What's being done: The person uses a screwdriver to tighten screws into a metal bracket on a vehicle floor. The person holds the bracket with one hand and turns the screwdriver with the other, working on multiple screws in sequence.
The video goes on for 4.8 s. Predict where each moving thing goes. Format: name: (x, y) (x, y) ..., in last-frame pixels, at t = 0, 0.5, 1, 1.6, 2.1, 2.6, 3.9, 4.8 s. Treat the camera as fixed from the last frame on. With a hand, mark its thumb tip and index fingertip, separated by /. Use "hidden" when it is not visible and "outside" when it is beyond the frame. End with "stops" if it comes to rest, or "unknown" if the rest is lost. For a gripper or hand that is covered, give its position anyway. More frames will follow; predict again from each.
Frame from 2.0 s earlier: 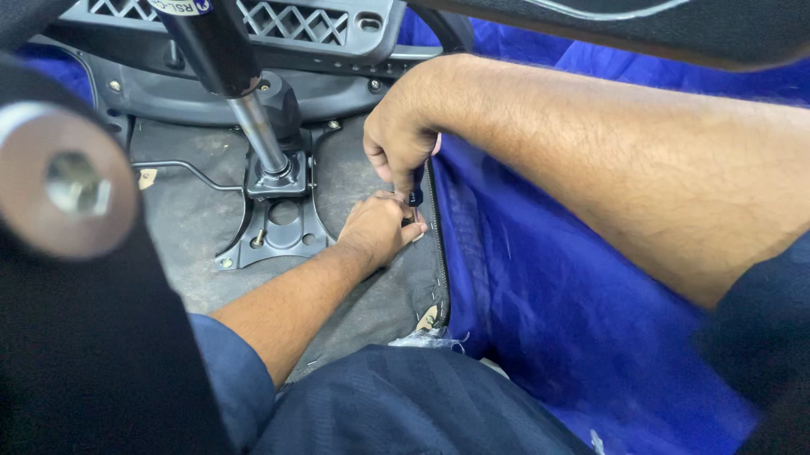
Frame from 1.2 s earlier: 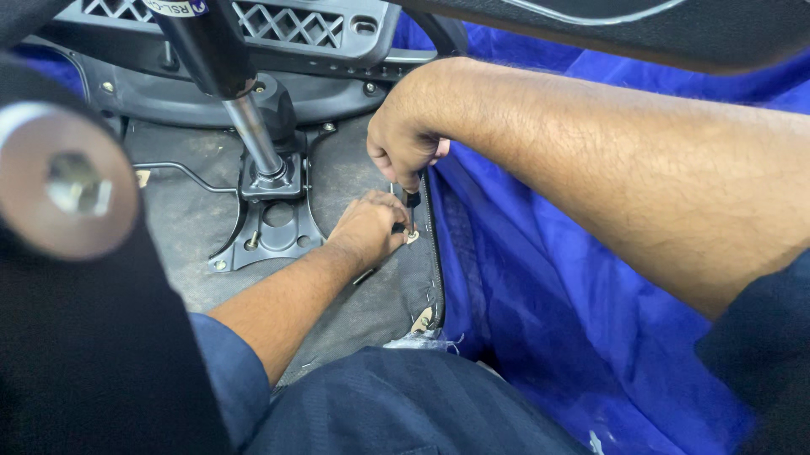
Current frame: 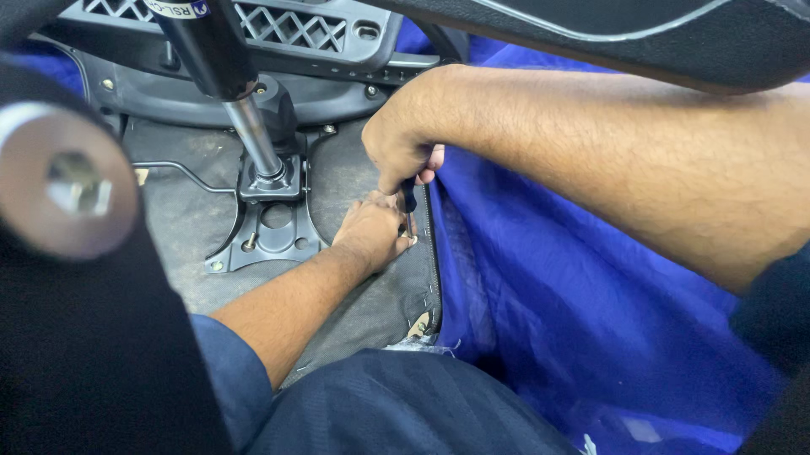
black-handled screwdriver: (408, 200) (409, 199) (410, 194) (411, 194) (413, 195) (418, 191) (427, 192) (431, 193)
left hand: (410, 247)/(407, 231) (411, 248)/(410, 234) (410, 244)/(408, 230) (414, 243)/(412, 230) (413, 243)/(410, 231) (413, 245)/(410, 226) (418, 302)/(417, 246) (417, 307)/(417, 249)
right hand: (391, 194)/(423, 185) (407, 195)/(404, 187) (395, 173)/(403, 175) (400, 188)/(395, 177) (406, 189)/(388, 175) (389, 168)/(428, 171) (410, 179)/(444, 171) (420, 176)/(446, 169)

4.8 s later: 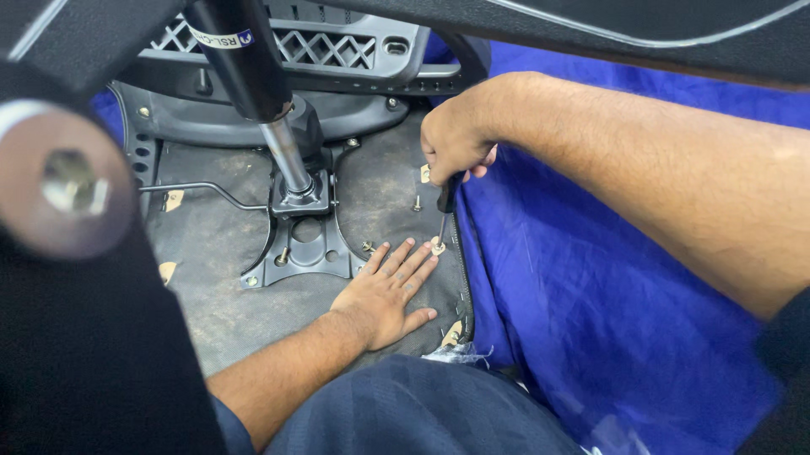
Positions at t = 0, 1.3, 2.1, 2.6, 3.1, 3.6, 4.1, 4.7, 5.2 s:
black-handled screwdriver: (447, 201) (436, 197) (440, 198) (441, 198) (440, 200) (433, 198) (435, 200) (424, 201) (440, 196)
left hand: (434, 314)/(432, 256) (429, 248)/(426, 241) (430, 251)/(424, 240) (433, 251)/(427, 243) (432, 251)/(424, 245) (435, 248)/(429, 241) (454, 238)/(439, 212) (451, 211)/(445, 203) (456, 215)/(436, 214)
right hand: (436, 184)/(461, 177) (405, 169)/(448, 176) (414, 185)/(442, 180) (422, 170)/(456, 177) (419, 190)/(439, 179) (425, 185)/(420, 172) (424, 187)/(418, 172) (447, 211)/(417, 196) (424, 197)/(459, 192)

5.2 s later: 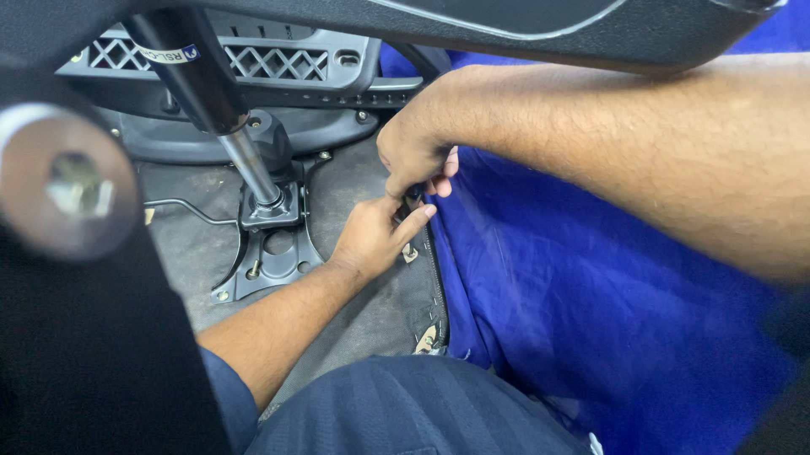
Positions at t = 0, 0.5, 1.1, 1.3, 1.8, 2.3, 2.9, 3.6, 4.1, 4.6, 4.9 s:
black-handled screwdriver: (413, 196) (412, 201) (416, 199) (416, 204) (416, 208) (413, 203) (405, 213) (407, 217) stops
left hand: (430, 214)/(412, 215) (415, 218)/(405, 207) (418, 223)/(409, 200) (409, 254)/(407, 228) (393, 277)/(404, 250) (393, 276)/(404, 246) (391, 281)/(403, 243) (392, 287)/(402, 242) (393, 304)/(383, 245) (345, 265)/(362, 236) (350, 256)/(349, 233)
right hand: (394, 197)/(429, 191) (406, 205)/(417, 183) (397, 190)/(426, 198) (398, 186)/(427, 191) (420, 201)/(423, 187) (398, 186)/(407, 190) (381, 202)/(424, 201) (415, 213)/(401, 208) (419, 212)/(408, 204) stops

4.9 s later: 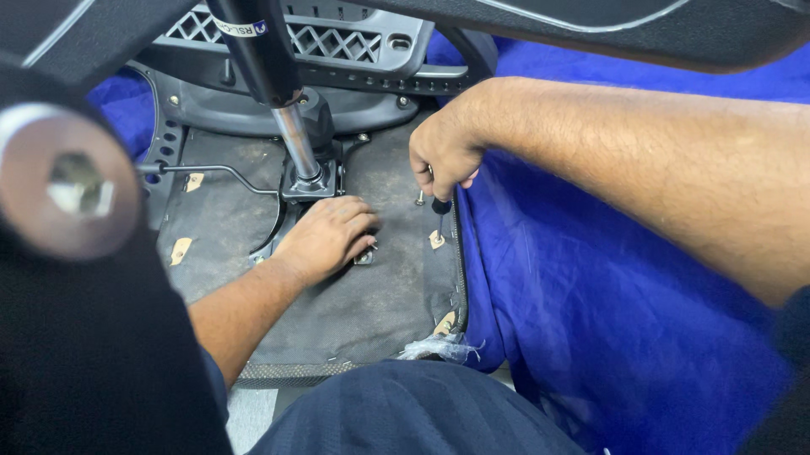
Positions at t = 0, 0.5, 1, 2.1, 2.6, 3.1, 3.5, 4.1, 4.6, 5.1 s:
black-handled screwdriver: (442, 206) (440, 206) (440, 208) (437, 208) (438, 207) (439, 206) (438, 204) (436, 200) stops
left hand: (376, 242)/(376, 219) (361, 268)/(354, 257) (355, 259)/(353, 252) (324, 245)/(334, 240) (341, 218)/(352, 215) (357, 239)/(350, 230) (400, 263)/(405, 236) (453, 215)/(451, 197) (445, 219)/(409, 225) (440, 219)/(428, 215)
right hand: (447, 200)/(442, 196) (446, 202)/(443, 196) (444, 202)/(442, 196) (445, 201)/(440, 195) (445, 200)/(445, 196) (444, 197)/(441, 194) (449, 201)/(433, 195) (420, 206)/(437, 188) (406, 175)/(443, 192) (416, 208)/(442, 199)

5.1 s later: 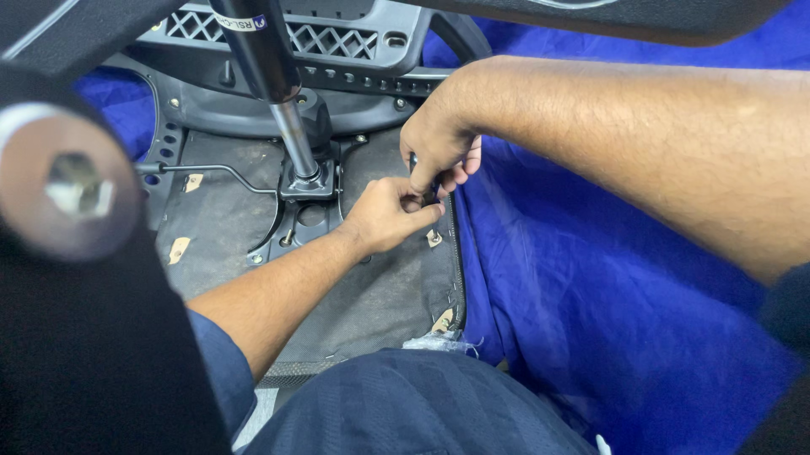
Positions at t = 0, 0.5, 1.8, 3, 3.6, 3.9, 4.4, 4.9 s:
black-handled screwdriver: (429, 193) (429, 188) (435, 193) (440, 194) (434, 201) (434, 204) (424, 212) (425, 207)
left hand: (439, 213)/(427, 209) (446, 216)/(432, 209) (450, 219)/(433, 209) (417, 281)/(426, 234) (439, 237)/(425, 206) (446, 224)/(439, 212) (447, 220)/(438, 209) (442, 222)/(426, 212)
right hand: (415, 202)/(441, 193) (439, 206)/(431, 188) (419, 199)/(445, 198) (417, 197)/(447, 197) (413, 189)/(442, 195) (408, 207)/(443, 208) (395, 211)/(433, 208) (389, 211)/(428, 206)

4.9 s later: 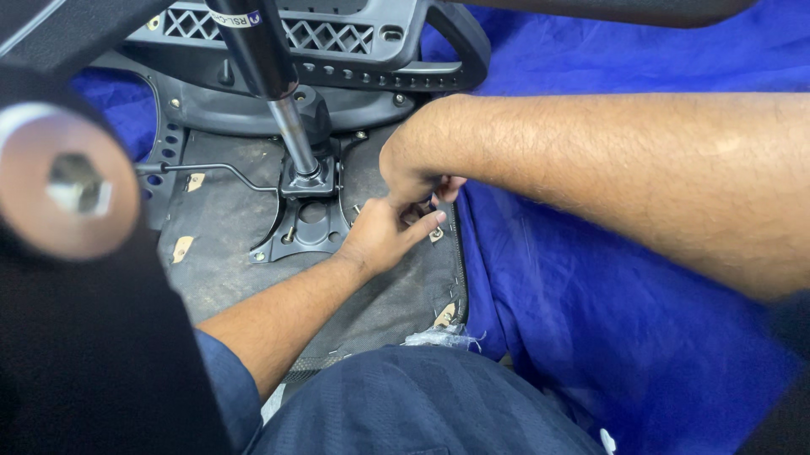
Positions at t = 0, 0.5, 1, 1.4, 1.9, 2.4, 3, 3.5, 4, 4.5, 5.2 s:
black-handled screwdriver: (425, 206) (426, 206) (427, 206) (428, 203) (426, 197) (423, 190) (425, 195) (423, 182) (426, 186) (425, 182) (428, 177)
left hand: (442, 221)/(426, 211) (443, 223)/(432, 218) (439, 222)/(436, 209) (439, 220)/(431, 206) (440, 214)/(433, 212) (440, 210)/(438, 200) (443, 207)/(438, 195) stops
right hand: (388, 211)/(428, 205) (382, 209)/(423, 201) (374, 210)/(415, 197) (365, 208)/(408, 193) (361, 207)/(405, 185) (331, 187)/(369, 163) (342, 191)/(373, 175) (342, 153)/(378, 155) (349, 169)/(384, 162) (381, 164)/(416, 154) (460, 112)/(507, 120)

